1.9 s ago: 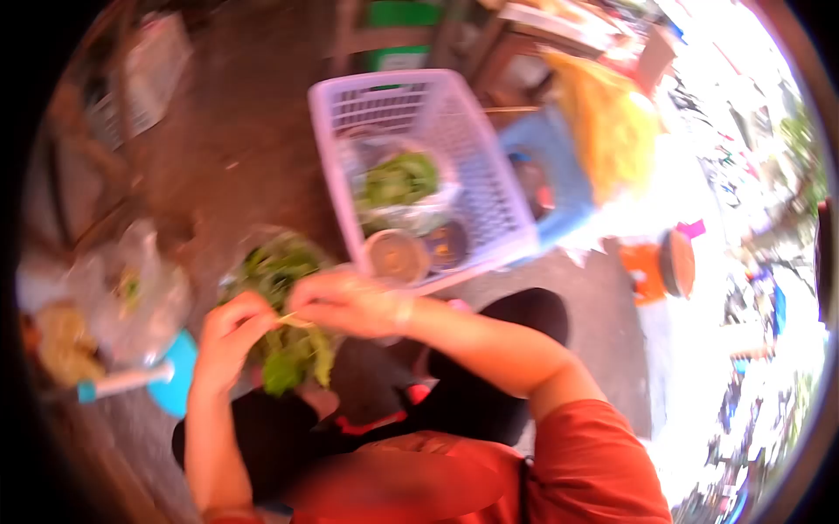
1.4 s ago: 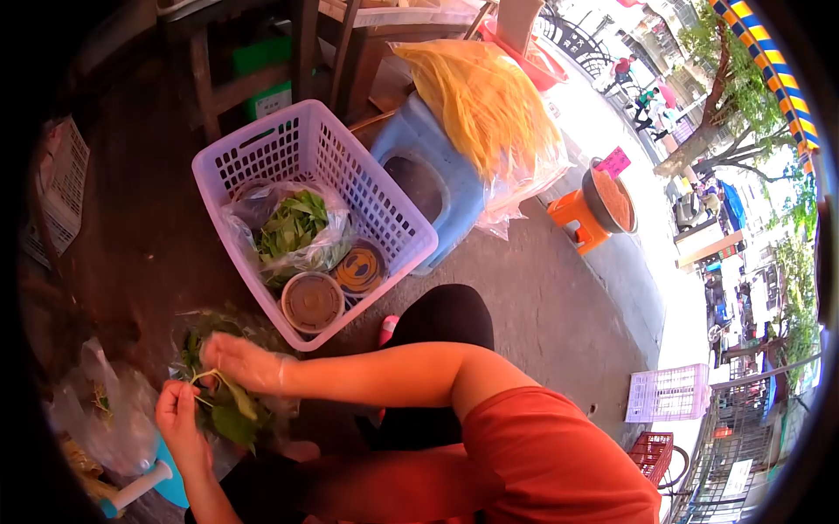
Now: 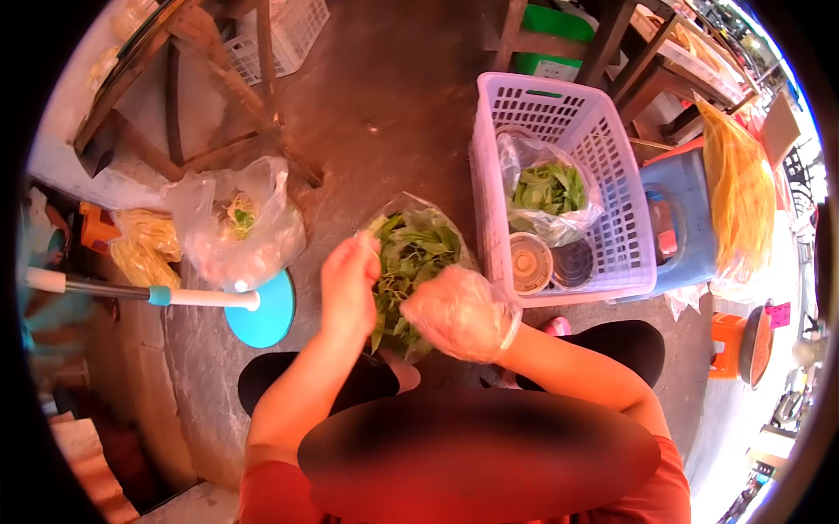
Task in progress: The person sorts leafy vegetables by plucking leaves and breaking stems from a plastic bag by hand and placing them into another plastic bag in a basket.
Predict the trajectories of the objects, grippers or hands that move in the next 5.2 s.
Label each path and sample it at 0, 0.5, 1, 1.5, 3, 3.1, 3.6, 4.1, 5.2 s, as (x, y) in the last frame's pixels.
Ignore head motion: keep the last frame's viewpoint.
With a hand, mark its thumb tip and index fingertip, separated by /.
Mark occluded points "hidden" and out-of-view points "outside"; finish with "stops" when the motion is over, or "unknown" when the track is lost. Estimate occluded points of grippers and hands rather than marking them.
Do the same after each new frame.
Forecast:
bunch of green leaves: (417, 330) (469, 278) (488, 266) (471, 271) (520, 215) (508, 220) (501, 235) (481, 254) (441, 302)
small leafy sprig: hidden hidden (383, 288) (418, 280) hidden hidden hidden hidden hidden
leafy sprig with pale stem: hidden hidden hidden hidden hidden hidden (378, 271) (387, 265) (419, 264)
left hand: (363, 234)/(373, 246) (263, 198)/(251, 190) (386, 293)/(392, 288) (407, 283)/(405, 278) (387, 283)/(388, 281) (385, 273)/(383, 272) (381, 280)/(382, 276) (373, 264)/(374, 264) (406, 270)/(408, 277)
right hand: (425, 314)/(422, 313) (480, 234)/(475, 243) (503, 215)/(491, 231) (452, 256)/(450, 229) (537, 182)/(519, 187) (534, 183)/(514, 189) (518, 194)/(503, 200) (481, 222)/(481, 210) (429, 273)/(430, 271)

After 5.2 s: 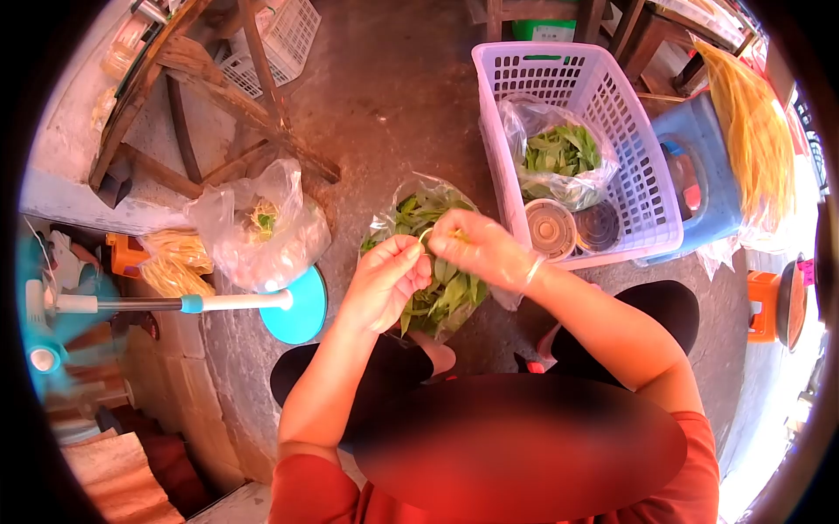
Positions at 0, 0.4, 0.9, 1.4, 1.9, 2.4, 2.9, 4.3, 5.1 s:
bunch of green leaves: (454, 272) (446, 284) (444, 289) (490, 198) (504, 210) (461, 271) (452, 289) (450, 284) (448, 283)
leafy sprig with pale stem: (426, 237) (411, 232) (381, 219) hidden hidden hidden hidden hidden hidden
leafy sprig with long curved stem: hidden hidden hidden hidden (409, 262) (433, 261) (427, 254) (397, 189) (364, 184)
left hand: (413, 244)/(417, 251) (401, 240)/(405, 246) (377, 230)/(380, 235) (364, 218)/(364, 213) (405, 258)/(398, 259) (425, 273)/(424, 278) (430, 262)/(429, 260) (362, 198)/(371, 209) (330, 196)/(339, 208)
right hand: (437, 245)/(439, 243) (435, 266)/(436, 259) (438, 274)/(443, 271) (507, 161)/(497, 169) (503, 169)/(509, 166) (456, 259)/(440, 240) (446, 259)/(442, 245) (446, 237)/(435, 244) (435, 256)/(433, 258)

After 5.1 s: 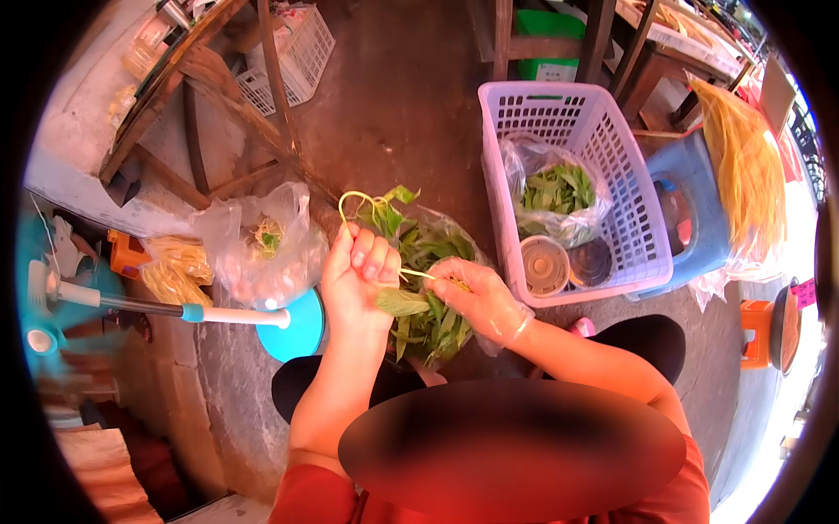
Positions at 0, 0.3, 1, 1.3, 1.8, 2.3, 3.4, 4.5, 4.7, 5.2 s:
bunch of green leaves: (446, 312) (484, 273) (459, 287) (450, 299) hidden hidden (473, 285) (548, 181) stops
leafy sprig with long curved stem: (374, 216) (392, 215) (430, 254) (429, 259) (451, 267) (453, 257) (384, 251) (343, 248) (323, 253) (264, 235)
left hand: (342, 225)/(350, 237) (357, 236)/(366, 249) (412, 255)/(413, 266) (410, 268)/(411, 272) (440, 267)/(443, 279) (430, 251)/(437, 274) (352, 240)/(364, 256) (325, 240)/(336, 252) (303, 244)/(309, 252) (259, 232)/(255, 232)
right hand: (435, 286)/(433, 288) (479, 239)/(476, 239) (456, 254)/(456, 254) (451, 266)/(455, 264) (464, 285)/(476, 279) (482, 273)/(488, 269) (472, 252)/(472, 254) (566, 154)/(563, 154) (564, 159)/(563, 155) (544, 206)/(537, 194)

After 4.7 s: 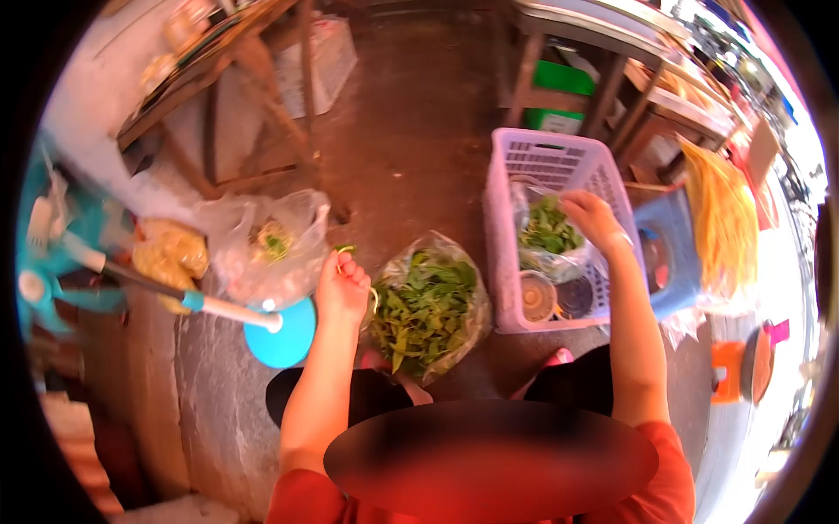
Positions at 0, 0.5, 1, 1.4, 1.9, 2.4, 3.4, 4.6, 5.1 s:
leafy sprig with long curved stem: (349, 259) (277, 236) hidden hidden hidden hidden hidden hidden hidden
short green sprig: hidden hidden (423, 281) (447, 294) (451, 299) (579, 207) hidden hidden hidden
left hand: (331, 248)/(336, 257) (273, 232)/(268, 231) (435, 287)/(437, 289) (442, 296)/(441, 296) (460, 308)/(467, 308) (443, 304)/(443, 296) (450, 294)/(437, 297) (424, 270)/(427, 258) (424, 282)/(424, 285)
right hand: (567, 205)/(566, 200) (550, 241)/(545, 231) (534, 253)/(528, 239) (482, 318)/(473, 280) (463, 304)/(457, 291) (577, 214)/(586, 196) (501, 296)/(499, 276) (473, 283)/(472, 283) (469, 268)/(461, 264)

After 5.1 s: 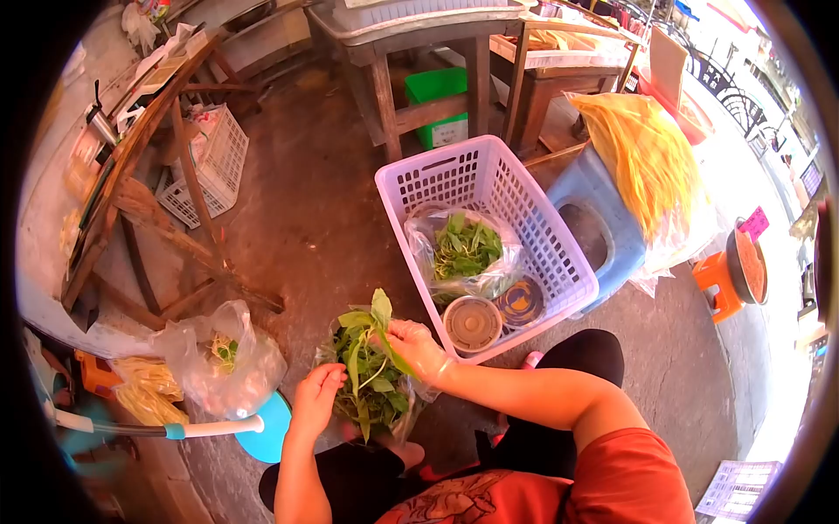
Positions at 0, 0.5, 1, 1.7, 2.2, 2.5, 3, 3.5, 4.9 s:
sprig with long pointed leaves: (364, 338) (371, 347) (348, 365) (341, 364) (357, 362) (350, 344) (347, 368) (356, 376) (346, 370)
left hand: (336, 369)/(342, 368) (347, 372)/(361, 365) (333, 370)/(337, 371) (324, 367)/(332, 355) (345, 372)/(342, 367) (332, 369)/(332, 369) (339, 376)/(344, 374) (354, 379)/(355, 378) (342, 366)/(349, 369)
right hand: (379, 336)/(372, 333) (386, 351)/(388, 349) (381, 372)/(377, 344) (362, 362)/(352, 348) (369, 347)/(356, 333) (385, 308)/(380, 289) (370, 358)/(363, 355) (377, 325)/(382, 324) (361, 384)/(365, 382)

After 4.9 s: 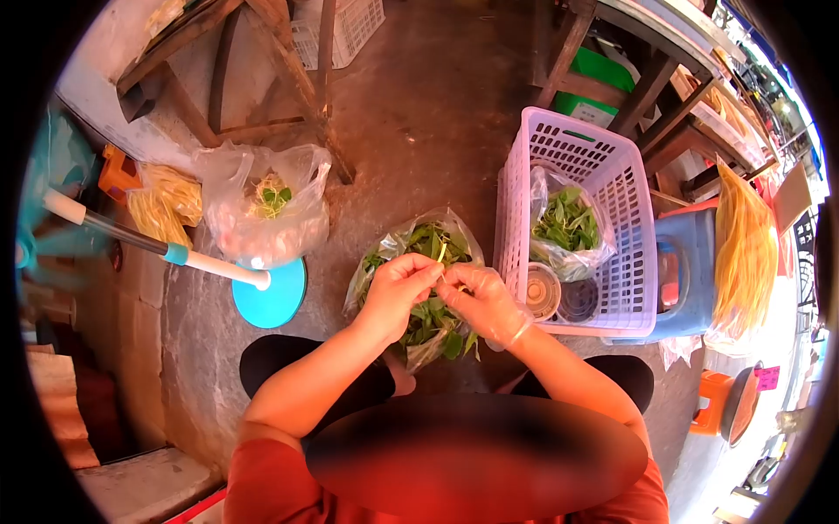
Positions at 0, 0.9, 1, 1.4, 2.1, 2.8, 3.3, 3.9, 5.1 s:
sprig with long pointed leaves: (439, 272) (484, 272) (571, 207) (569, 213) (570, 217) hidden hidden hidden hidden
sprig with broad leaves: hidden hidden hidden hidden (429, 264) (429, 264) (424, 293) (466, 270) (497, 305)
left hand: (436, 267)/(438, 273) (317, 182)/(330, 183) (300, 174)/(313, 173) (301, 185)/(310, 184) (356, 224)/(356, 216) (400, 254)/(406, 254) (416, 255)/(410, 245) (459, 300)/(455, 304) (432, 270)/(433, 274)
right hand: (442, 295)/(444, 294) (504, 250)/(509, 244) (596, 199)/(611, 182) (579, 219)/(583, 201) (537, 273)/(533, 248) (479, 277)/(472, 258) (465, 292)/(469, 296) (483, 292)/(479, 279) (506, 254)/(494, 267)

